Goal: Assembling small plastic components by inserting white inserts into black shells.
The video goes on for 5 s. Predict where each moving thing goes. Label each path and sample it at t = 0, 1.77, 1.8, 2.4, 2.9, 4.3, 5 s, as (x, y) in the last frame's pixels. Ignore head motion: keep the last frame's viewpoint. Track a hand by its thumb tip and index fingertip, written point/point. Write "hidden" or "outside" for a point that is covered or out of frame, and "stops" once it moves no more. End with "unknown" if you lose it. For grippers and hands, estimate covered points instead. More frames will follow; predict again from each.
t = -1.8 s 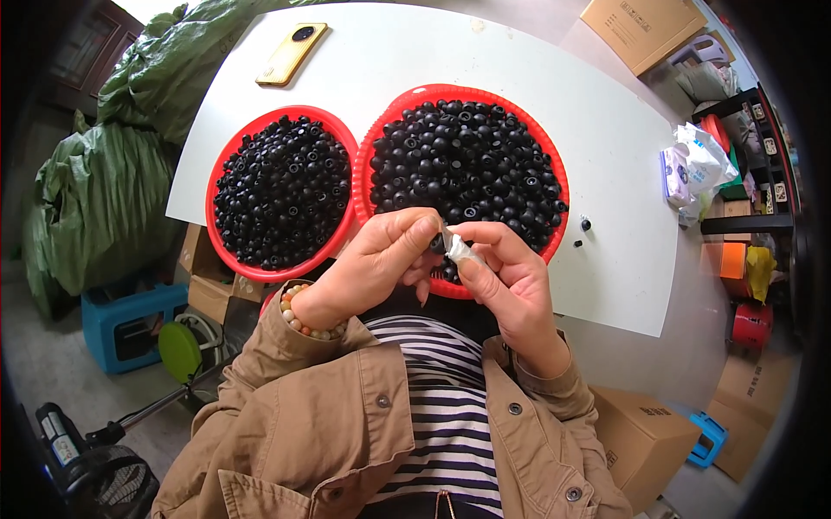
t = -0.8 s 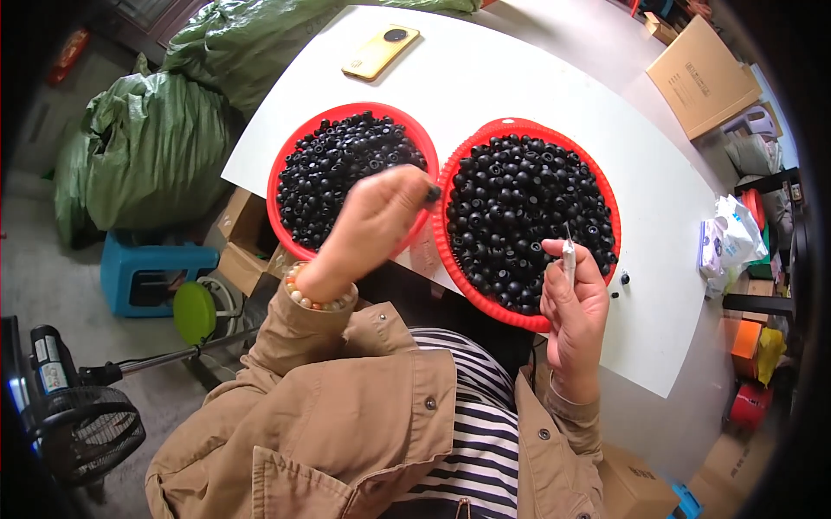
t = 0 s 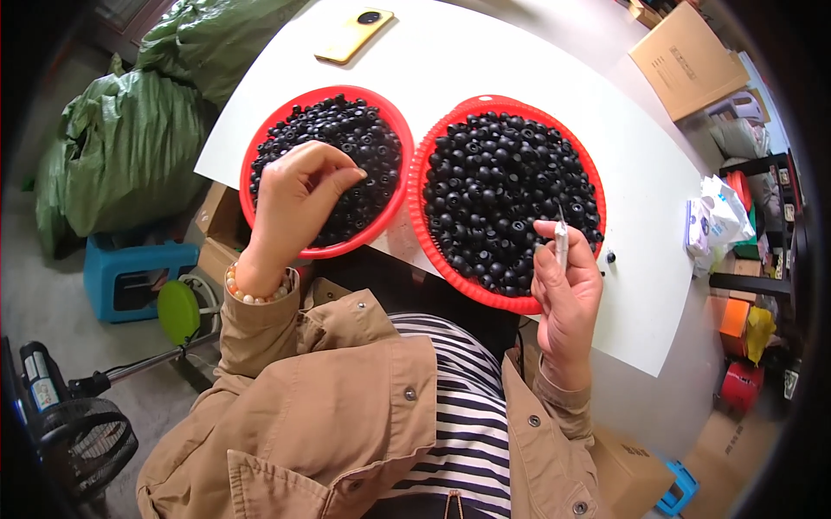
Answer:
small knife with white wrapped handle: (561, 240) (543, 248) (544, 247) (506, 267) (503, 266) (530, 258) (544, 256)
small black plastic shell: hidden (491, 248) (488, 240) (480, 230) (483, 234) (484, 243) (488, 256)
left hand: (354, 172)/(348, 167) (490, 256)/(497, 239) (489, 252)/(495, 236) (476, 233)/(489, 221) (477, 237)/(484, 225) (475, 229)/(487, 240) (482, 244)/(491, 266)
right hand: (541, 249)/(541, 228) (520, 258)/(524, 235) (520, 256)/(524, 233) (504, 282)/(503, 241) (500, 281)/(502, 241) (516, 280)/(518, 245) (517, 266)/(511, 259)

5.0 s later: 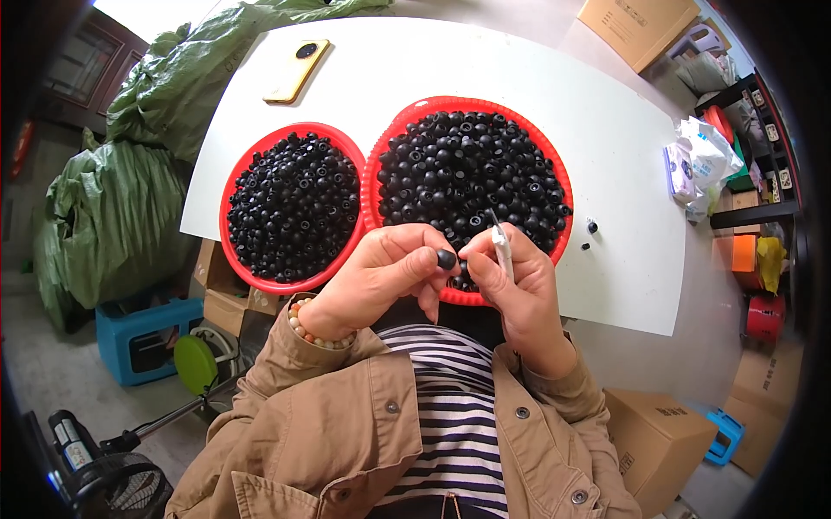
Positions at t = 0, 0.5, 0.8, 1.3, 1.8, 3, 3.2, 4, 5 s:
small knife with white wrapped handle: (501, 247) (459, 273) (460, 270) (464, 258) (459, 267) (492, 235) (497, 236) (497, 241) (484, 246)
small black plastic shell: (445, 259) (437, 243) (438, 244) (439, 245) (439, 242) hidden hidden hidden hidden
left hand: (435, 249)/(451, 268) (420, 230)/(436, 248) unknown
right hand: (475, 263)/(468, 257) (462, 285)/(453, 237) (462, 284)/(453, 242) (469, 275)/(457, 239) (464, 281)/(453, 239) (491, 246)/(487, 226) (499, 247)/(493, 227) (500, 255)/(494, 233) (487, 264)/(481, 241)

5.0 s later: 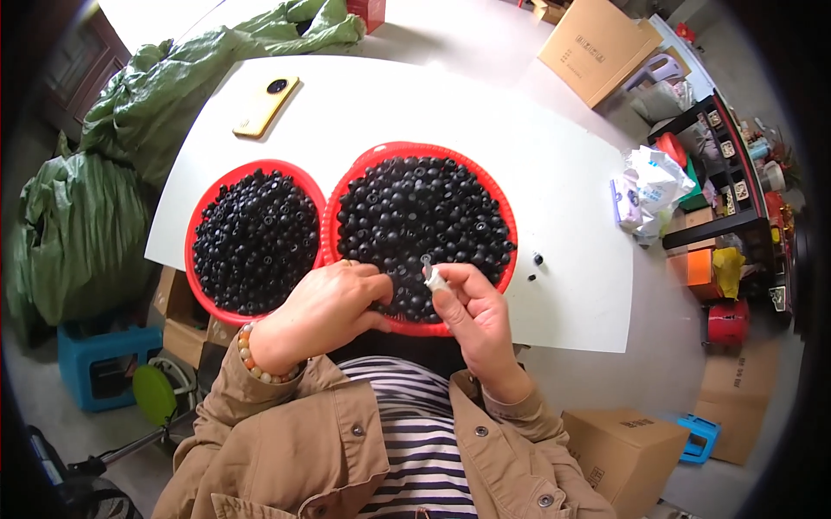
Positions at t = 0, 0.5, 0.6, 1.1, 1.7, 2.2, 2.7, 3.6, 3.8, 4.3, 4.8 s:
small knife with white wrapped handle: (435, 279) (424, 296) (421, 301) (413, 301) (409, 302) (415, 294) (411, 302) (412, 305) (413, 304) (412, 306) (418, 301)
left hand: (386, 319)/(377, 298) (376, 276)/(385, 265) (375, 271)/(386, 261) (386, 281)/(398, 269) (388, 284)/(398, 275) (384, 276)/(394, 270) (374, 267)/(384, 270) stops
right hand: (437, 296)/(432, 275) (422, 310)/(420, 279) (417, 314)/(416, 280) (411, 315)/(409, 279) (415, 316)/(407, 287) (423, 308)/(412, 282) (411, 318)/(410, 277) (415, 324)/(408, 283) stops

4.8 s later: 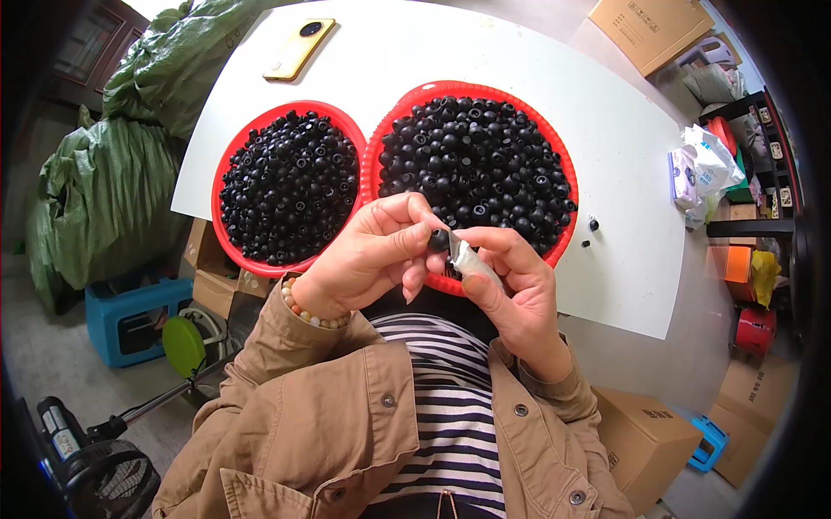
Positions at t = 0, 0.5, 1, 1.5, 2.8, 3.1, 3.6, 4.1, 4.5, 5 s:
small knife with white wrapped handle: (469, 261) (504, 246) (482, 256) (467, 261) (501, 230) (512, 230) (506, 234) (475, 255) stops
small black plastic shell: (439, 240) (461, 262) (444, 235) (446, 235) hidden hidden hidden hidden hidden hidden
left hand: (419, 222)/(431, 228) (456, 256)/(461, 257) (428, 228)/(445, 238) (431, 226)/(439, 235) (303, 176)/(298, 170) (425, 240)/(425, 227) (448, 240)/(460, 224) (435, 244)/(448, 222) (438, 241)/(458, 220) (442, 235)/(452, 222)
right hand: (467, 284)/(464, 240) (474, 262)/(472, 257) (490, 268)/(468, 229) (472, 276)/(460, 230) (505, 243)/(492, 219) (516, 241)/(505, 215) (509, 247)/(497, 223) (479, 269)/(473, 230) (471, 277)/(465, 230) (473, 279)/(464, 234)

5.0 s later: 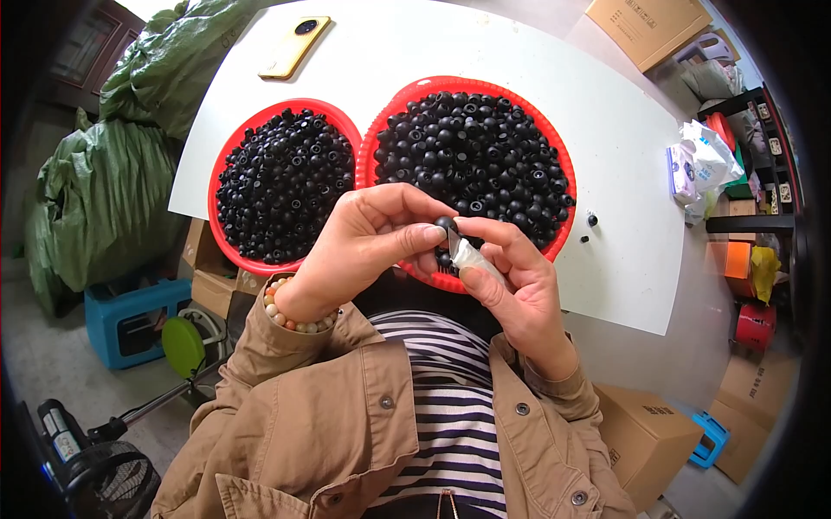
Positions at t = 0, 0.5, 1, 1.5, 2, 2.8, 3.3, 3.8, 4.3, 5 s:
small knife with white wrapped handle: (467, 256) (466, 257) (473, 244) (462, 263) (462, 257) (466, 250) (462, 257) (464, 255) (486, 239) (476, 236)
small black plastic shell: (445, 228) (446, 234) (446, 230) (444, 233) (441, 233) (442, 232) (441, 230) (442, 245) (360, 178) hidden
left hand: (438, 231)/(448, 218) (438, 234)/(446, 223) (435, 230)/(442, 223) (427, 226)/(443, 224) (433, 237)/(439, 220) (432, 234)/(439, 228) (425, 222)/(436, 229) (430, 230)/(444, 248) (347, 177)/(357, 181) (249, 165)/(244, 159)
right hand: (470, 275)/(460, 230) (468, 274)/(462, 233) (480, 262)/(466, 225) (465, 280)/(460, 221) (464, 274)/(459, 224) (474, 272)/(465, 234) (470, 273)/(459, 226) (474, 271)/(455, 232) (489, 250)/(483, 205) (482, 248)/(471, 216)

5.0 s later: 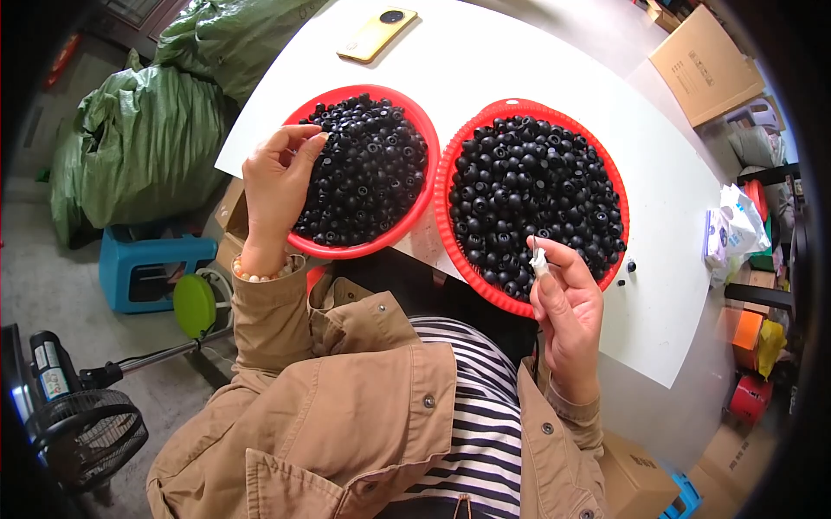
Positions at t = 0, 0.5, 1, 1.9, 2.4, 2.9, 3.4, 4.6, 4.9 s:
small knife with white wrapped handle: (539, 261) (558, 258) (548, 263) (528, 272) (525, 274) (522, 271) (532, 264) (551, 284) (554, 277)
left hand: (320, 140)/(315, 133) (482, 238)/(490, 223) (491, 242)/(504, 230) (511, 247)/(521, 235) (501, 247)/(514, 236) (502, 247)/(517, 237) (503, 246)/(515, 237) (509, 270)/(515, 303) (504, 268)/(514, 298)
right hand: (544, 274)/(535, 241) (562, 270)/(555, 240) unknown

